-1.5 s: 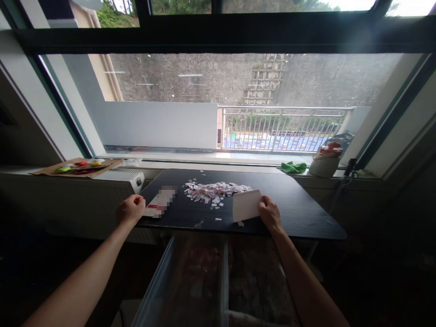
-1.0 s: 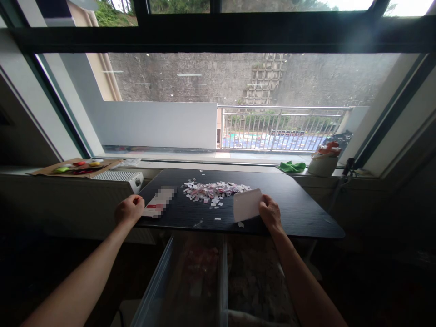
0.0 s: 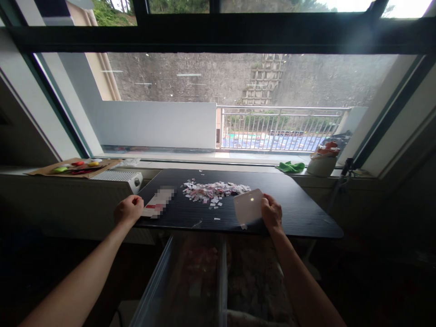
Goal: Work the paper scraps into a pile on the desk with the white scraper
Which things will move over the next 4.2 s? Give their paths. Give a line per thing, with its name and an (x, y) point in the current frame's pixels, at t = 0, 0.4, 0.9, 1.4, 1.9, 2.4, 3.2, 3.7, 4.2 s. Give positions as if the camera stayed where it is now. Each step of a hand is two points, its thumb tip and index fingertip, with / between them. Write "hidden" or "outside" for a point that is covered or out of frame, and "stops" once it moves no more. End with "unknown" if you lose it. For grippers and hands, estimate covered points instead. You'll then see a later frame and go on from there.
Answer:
white plastic scraper: (249, 207) (250, 208) (251, 206) (250, 212) (250, 208) (248, 204) (240, 210) (239, 208) (238, 212)
right hand: (265, 199)/(260, 194) (267, 199)/(261, 194) (269, 199)/(264, 193) (266, 199)/(258, 198) (267, 199)/(262, 195) (263, 199)/(259, 194) (255, 203)/(248, 199) stops

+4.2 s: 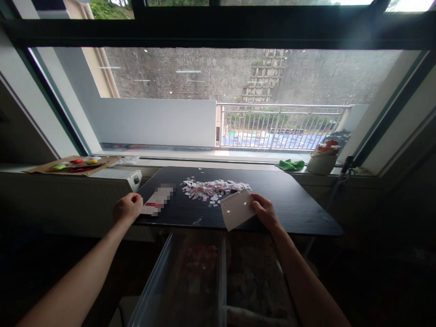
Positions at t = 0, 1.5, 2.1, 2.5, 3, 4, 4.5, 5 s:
white plastic scraper: (237, 210) (232, 197) (235, 198) (237, 197) (235, 200) (233, 197) (236, 199) (242, 198)
right hand: (253, 202)/(246, 197) (244, 200)/(244, 196) (250, 200)/(248, 196) (253, 200)/(250, 196) (250, 201)/(248, 197) (248, 199)/(246, 197) (251, 198)/(248, 194) (258, 197)/(255, 191)

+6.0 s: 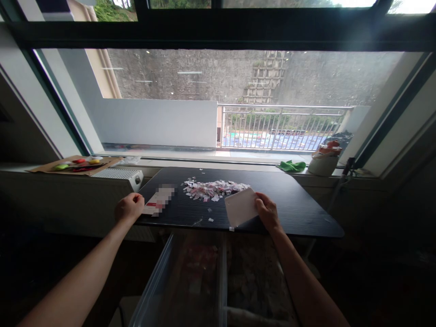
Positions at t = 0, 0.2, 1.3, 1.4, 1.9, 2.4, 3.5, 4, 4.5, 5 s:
white plastic scraper: (241, 207) (245, 210) (245, 212) (245, 213) (242, 213) (242, 214) (243, 211) (228, 197) (225, 202) (223, 206)
left hand: (141, 199)/(142, 200) (141, 198)/(142, 200) (141, 199)/(142, 200) (141, 199)/(142, 200) (137, 197)/(139, 195) (207, 217)/(211, 217) (208, 213)/(208, 215) (192, 204)/(193, 206) stops
right hand: (258, 199)/(252, 195) (263, 199)/(256, 197) (261, 199)/(254, 199) (259, 199)/(252, 199) (256, 199)/(251, 199) (256, 199)/(250, 199) (257, 198)/(252, 198) (243, 199)/(243, 197) (238, 201)/(239, 199) (236, 204)/(236, 201)

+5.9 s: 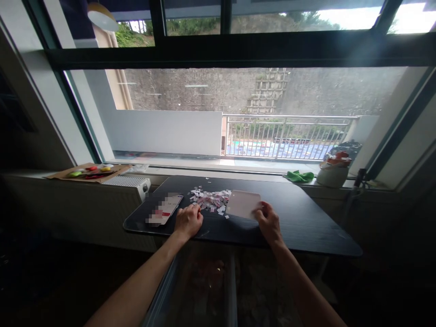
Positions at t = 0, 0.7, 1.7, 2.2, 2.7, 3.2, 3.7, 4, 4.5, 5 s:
white plastic scraper: (244, 204) (240, 207) (245, 205) (247, 216) (248, 213) (244, 213) (242, 212) (241, 213) (247, 216) (248, 217)
right hand: (257, 209)/(257, 202) (253, 210)/(253, 203) (261, 208)/(260, 200) (265, 210)/(261, 204) (266, 209)/(261, 203) (262, 208)/(258, 202) (260, 208)/(257, 202) (258, 208)/(254, 203) (266, 210)/(259, 204) (267, 210)/(261, 205)

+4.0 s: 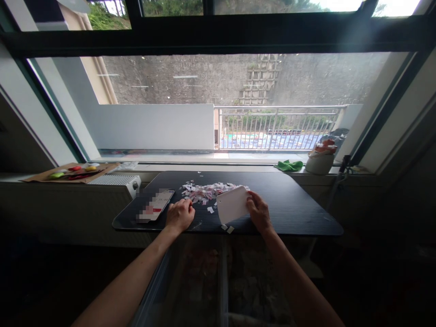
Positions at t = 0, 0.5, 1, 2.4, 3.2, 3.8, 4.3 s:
left hand: (191, 207)/(191, 207) (191, 207)/(191, 207) (191, 207)/(191, 207) (191, 207)/(191, 207) (191, 207)/(191, 207) (199, 215)/(207, 210) (199, 215)/(205, 212)
right hand: (249, 198)/(245, 193) (256, 199)/(250, 194) (257, 199)/(252, 195) (258, 198)/(252, 194) (244, 200)/(241, 196) (243, 199)/(242, 196) (239, 202)/(238, 198)

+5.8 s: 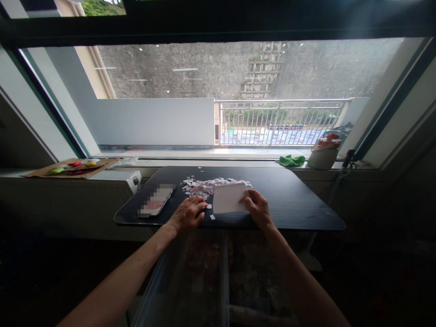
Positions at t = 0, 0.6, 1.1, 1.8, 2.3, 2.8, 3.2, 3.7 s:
white plastic scraper: (230, 198) (228, 202) (245, 202) (247, 205) (252, 201) (252, 208) (252, 205) (247, 204)
left hand: (203, 214)/(208, 207) (202, 212)/(205, 208) (201, 211)/(204, 208) (200, 211)/(202, 208) (199, 214)/(202, 208) (219, 255)/(224, 252) (230, 276)/(227, 276) (229, 269)/(227, 271)
right hand: (245, 198)/(242, 194) (242, 199)/(239, 197) (261, 199)/(257, 195) (264, 199)/(258, 195) (264, 201)/(264, 197) (264, 206)/(267, 203) (262, 205)/(266, 201) (259, 203)/(261, 198)

